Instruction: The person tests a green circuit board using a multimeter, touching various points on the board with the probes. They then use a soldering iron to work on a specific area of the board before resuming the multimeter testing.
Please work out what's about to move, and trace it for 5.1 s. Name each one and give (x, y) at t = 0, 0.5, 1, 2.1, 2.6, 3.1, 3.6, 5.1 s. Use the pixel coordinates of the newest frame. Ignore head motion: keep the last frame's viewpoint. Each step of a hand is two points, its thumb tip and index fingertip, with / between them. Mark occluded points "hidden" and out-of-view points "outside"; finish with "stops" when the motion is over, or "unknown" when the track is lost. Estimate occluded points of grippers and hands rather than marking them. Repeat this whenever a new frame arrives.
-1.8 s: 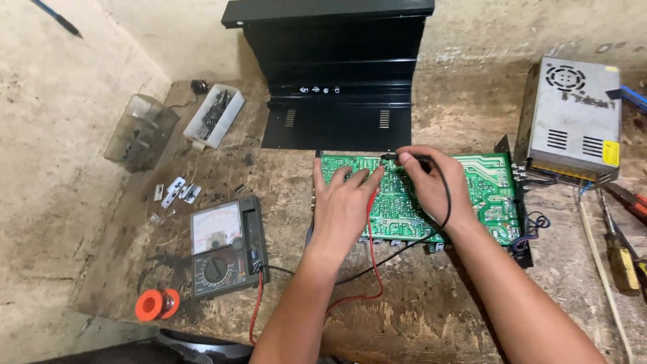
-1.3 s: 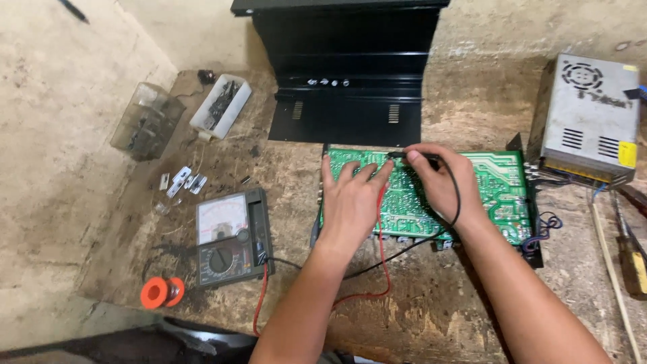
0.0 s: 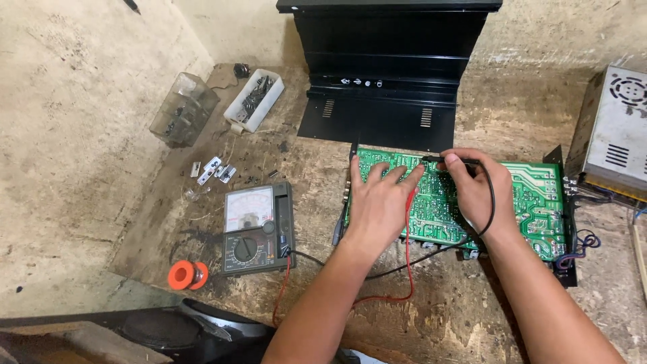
red multimeter probe: (411, 196) (414, 197) (414, 195) (416, 191) (416, 193) (417, 193) (417, 192) (427, 201)
black multimeter probe: (447, 160) (447, 160) (445, 161) (465, 163) stops
left hand: (416, 189)/(421, 176) (417, 189)/(422, 174) (413, 193)/(421, 165) (426, 184)/(432, 169) (423, 184)/(432, 170) (427, 184)/(432, 172) (408, 196)/(429, 166) (431, 190)/(437, 172)
right hand: (449, 160)/(443, 155) (447, 156)/(441, 150) (447, 158)/(443, 158) (468, 163)/(458, 160) stops

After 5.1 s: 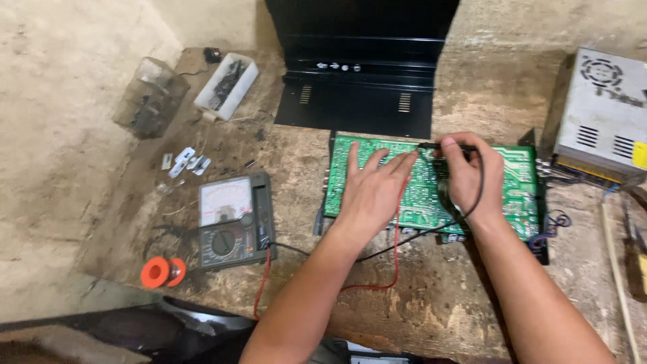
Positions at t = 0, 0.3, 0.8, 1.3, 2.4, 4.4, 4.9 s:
black multimeter probe: (443, 147) (443, 145) (460, 142) (456, 147) (461, 146) (449, 264) (449, 264)
orange solder spool: (162, 273) (162, 273) (162, 273) (162, 273) (162, 273) (188, 279) (417, 304)
left hand: (409, 174)/(414, 155) (394, 182)/(413, 150) (412, 172)/(416, 153) (417, 171)/(422, 155) (413, 173)/(423, 151) (224, 260)/(201, 261) (437, 316)/(425, 296)
right hand: (447, 142)/(437, 141) (446, 139)/(438, 144) (464, 136)/(454, 139) (461, 142)/(451, 143) (465, 139)/(458, 147) unknown

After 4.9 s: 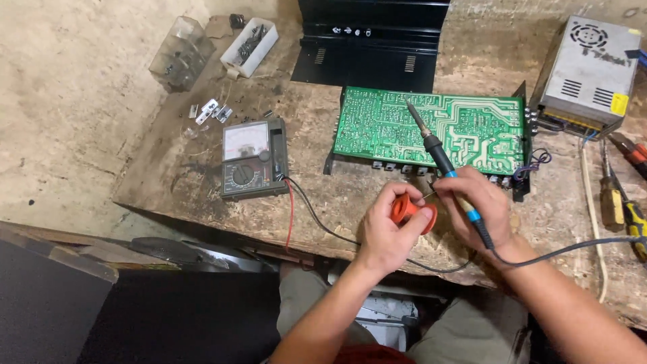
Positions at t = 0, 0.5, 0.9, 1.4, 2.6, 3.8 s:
orange solder spool: (412, 212) (363, 174) (363, 176) stops
black and blue soldering iron: (448, 172) (484, 184) (470, 188) (462, 188) (455, 190) (464, 193)
left hand: (428, 216)/(419, 201) (374, 160)/(371, 158) (375, 162)/(373, 165) (373, 163)/(372, 169) (374, 162)/(373, 164) (374, 161)/(375, 164)
right hand: (442, 188)/(435, 186) (493, 186)/(488, 172) (483, 188)/(472, 181) (472, 186)/(462, 181) (462, 190)/(451, 188) (479, 194)/(465, 200)

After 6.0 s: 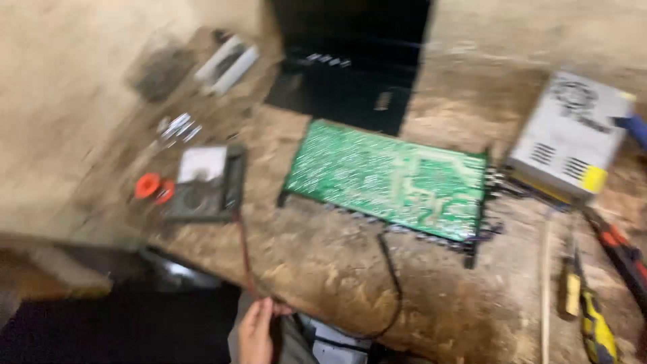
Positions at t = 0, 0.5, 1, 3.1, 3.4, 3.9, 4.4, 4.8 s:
red multimeter probe: hidden hidden (296, 346) hidden (266, 324) (289, 169) stops
black multimeter probe: (385, 250) (385, 250) (385, 250) (493, 283) (493, 228) (540, 282) (498, 285) (498, 285)
tangled purple and black wires: (489, 232) (489, 232) (489, 232) (489, 232) (481, 240) (507, 250) (507, 253) (506, 260)

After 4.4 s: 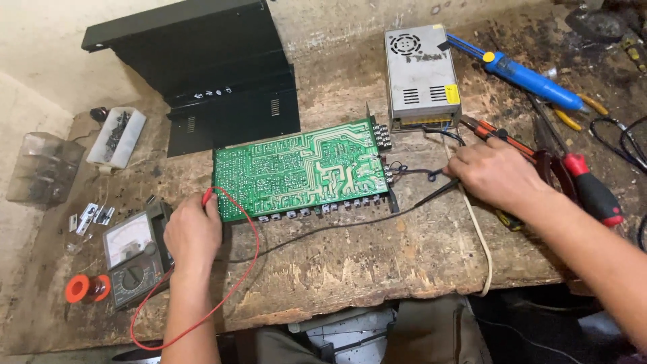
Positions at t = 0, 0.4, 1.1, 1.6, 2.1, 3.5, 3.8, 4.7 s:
red multimeter probe: (207, 197) (206, 198) (201, 213) (201, 213) (201, 214) (195, 214) (195, 215) hidden
tangled purple and black wires: (412, 172) (401, 175) (396, 173) (398, 181) (399, 184) stops
left hand: (211, 198)/(208, 203) (211, 196)/(208, 204) (205, 207)/(209, 205) (202, 209)/(207, 203) (202, 213)/(207, 203) (197, 211)/(200, 203) (197, 209)/(199, 203) (171, 219)/(186, 212)
right hand: (448, 174)/(460, 169) (458, 210)/(405, 173) (398, 171)/(407, 169) (399, 169)/(406, 167) (396, 161)/(402, 164) (406, 177)/(410, 174) (409, 185)/(402, 179) (410, 170)/(403, 157)

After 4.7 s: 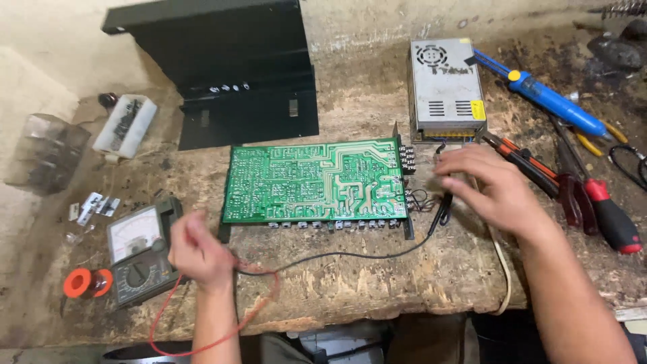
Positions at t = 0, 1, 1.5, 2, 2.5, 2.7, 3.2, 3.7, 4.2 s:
red multimeter probe: hidden (307, 149) (348, 168) (345, 171) (347, 170) (347, 170) (347, 170) (347, 170) (336, 166)
black multimeter probe: (440, 212) (412, 159) (395, 170) (394, 177) (397, 172) (397, 170) (397, 168) (398, 172) (395, 174)
left hand: (190, 222)/(204, 214) (321, 147)/(319, 130) (360, 164)/(363, 153) (355, 166)/(360, 161) (357, 167)/(362, 161) (357, 167)/(362, 161) (359, 166)/(364, 160) (359, 166)/(364, 161) (349, 161)/(352, 162)
right hand: (441, 188)/(434, 173) (415, 147)/(399, 143) (376, 166)/(374, 159) (377, 168)/(376, 169) (377, 162)/(375, 165) (380, 160)/(377, 161) (377, 159)/(373, 160) (379, 161)/(376, 163) (375, 165)/(372, 166)

